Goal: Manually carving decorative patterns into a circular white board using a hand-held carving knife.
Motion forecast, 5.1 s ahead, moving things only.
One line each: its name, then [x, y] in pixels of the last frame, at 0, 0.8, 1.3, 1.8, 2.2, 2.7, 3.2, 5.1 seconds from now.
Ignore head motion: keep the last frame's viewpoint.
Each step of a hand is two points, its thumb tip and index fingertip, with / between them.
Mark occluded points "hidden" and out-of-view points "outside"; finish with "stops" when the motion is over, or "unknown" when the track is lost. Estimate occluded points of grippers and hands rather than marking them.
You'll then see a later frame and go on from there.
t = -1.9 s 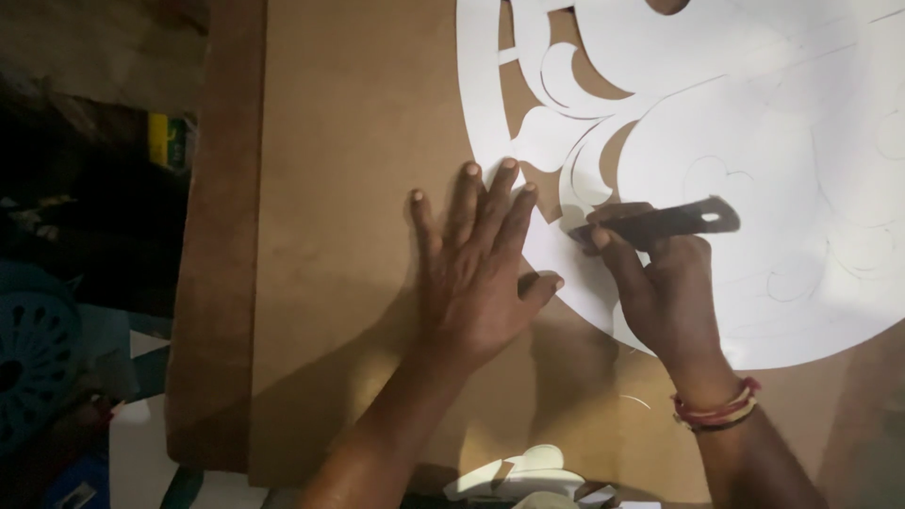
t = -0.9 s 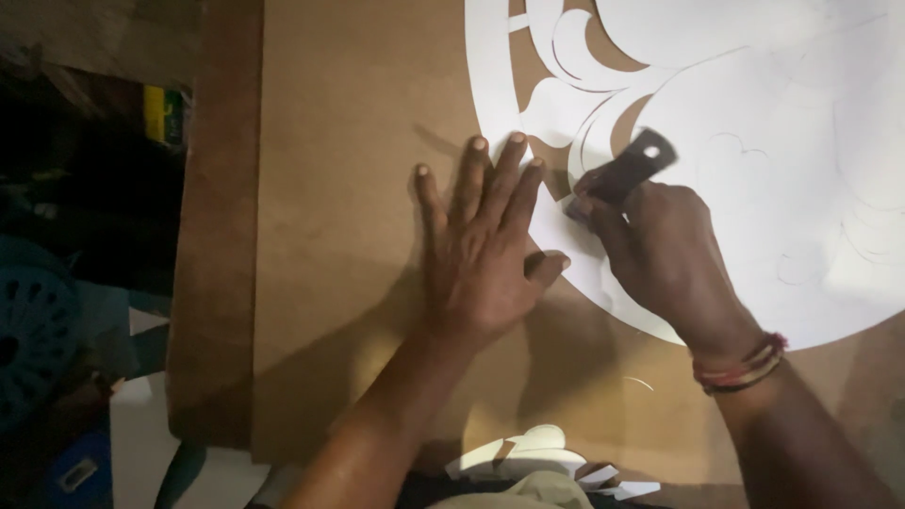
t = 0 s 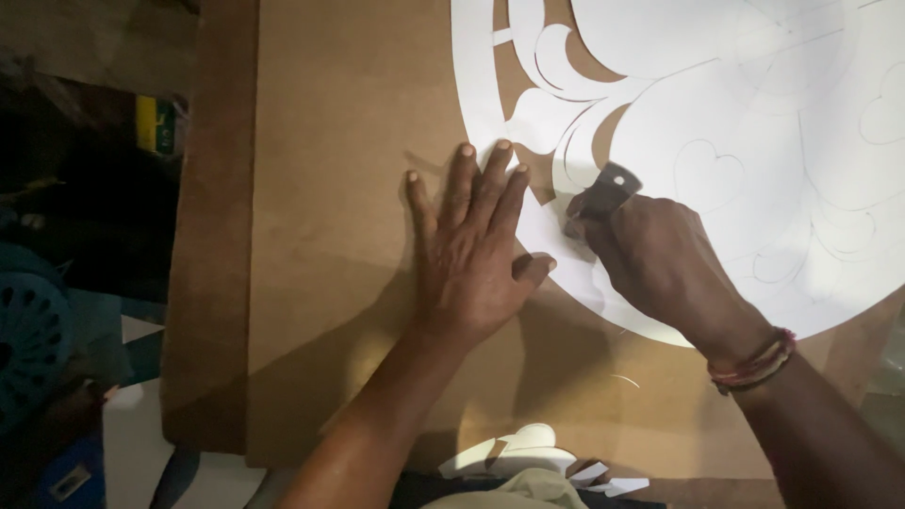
dark flat carving knife: [604, 197] [643, 200] [604, 192] [568, 235] [578, 220] [610, 171] [653, 174] [712, 330]
left hand: [549, 263]/[519, 169] [549, 261]/[520, 170] [551, 262]/[521, 171] [552, 263]/[523, 169] [549, 266]/[523, 171] [547, 268]/[524, 172] [549, 266]/[522, 170] [561, 272]/[567, 188]
right hand: [586, 227]/[580, 219] [610, 231]/[597, 218] [575, 218]/[558, 197] [598, 212]/[570, 210] [602, 204]/[584, 200] [590, 206]/[580, 189] [606, 209]/[593, 206] [689, 326]/[682, 305]

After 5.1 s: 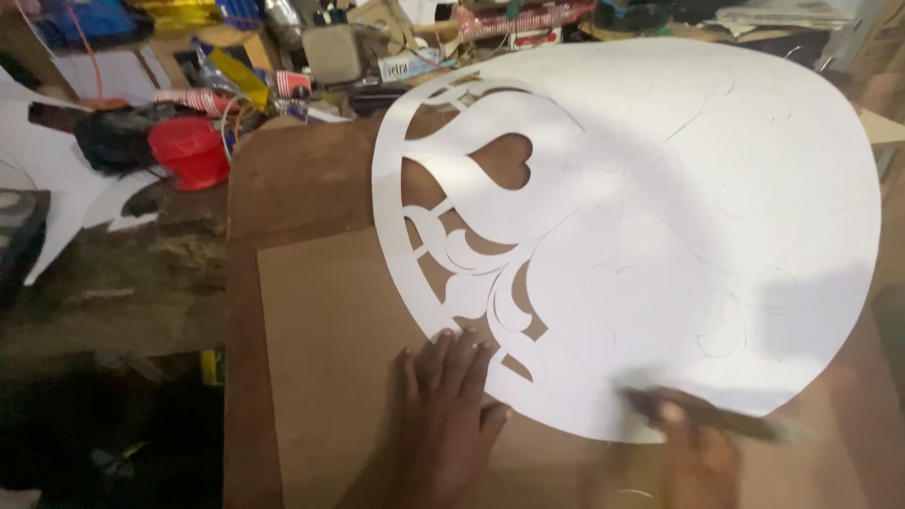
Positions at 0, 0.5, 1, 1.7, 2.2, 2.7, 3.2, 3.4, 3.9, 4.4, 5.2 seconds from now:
dark flat carving knife: [700, 413] [748, 449] [790, 482] [729, 376] [625, 364] [590, 359] [585, 358] [552, 358] [555, 351] [571, 354] [586, 376]
circular white carved board: [629, 226] [632, 239] [628, 237] [506, 235] [494, 245] [473, 295] stops
left hand: [507, 414]/[482, 347] [515, 416]/[483, 354] [523, 444]/[490, 382] [581, 486]/[550, 416] [551, 444]/[532, 393] [526, 404]/[490, 346] stops

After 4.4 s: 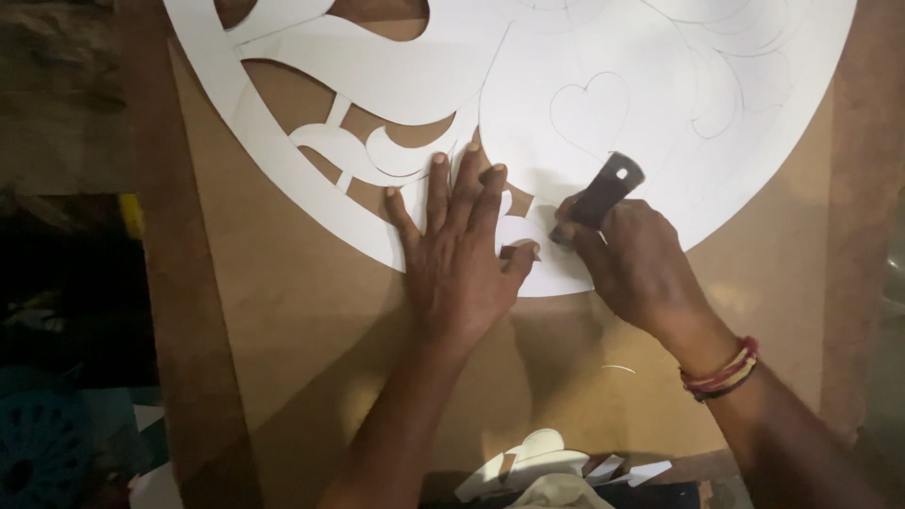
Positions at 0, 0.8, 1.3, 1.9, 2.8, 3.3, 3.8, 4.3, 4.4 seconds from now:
dark flat carving knife: [598, 198] [612, 226] [658, 168] [623, 169] [568, 166] [582, 167] [599, 172] [618, 176] [620, 177]
left hand: [528, 250]/[494, 169] [525, 250]/[493, 172] [530, 251]/[498, 170] [533, 247]/[499, 167] [545, 249]/[499, 161] stops
right hand: [567, 231]/[566, 222] [577, 251]/[574, 243] [606, 190]/[603, 181] [582, 191]/[574, 185] [560, 185]/[548, 178] [570, 189]/[560, 175] [581, 194]/[576, 186] [596, 201]/[593, 195] [600, 203]/[600, 201]

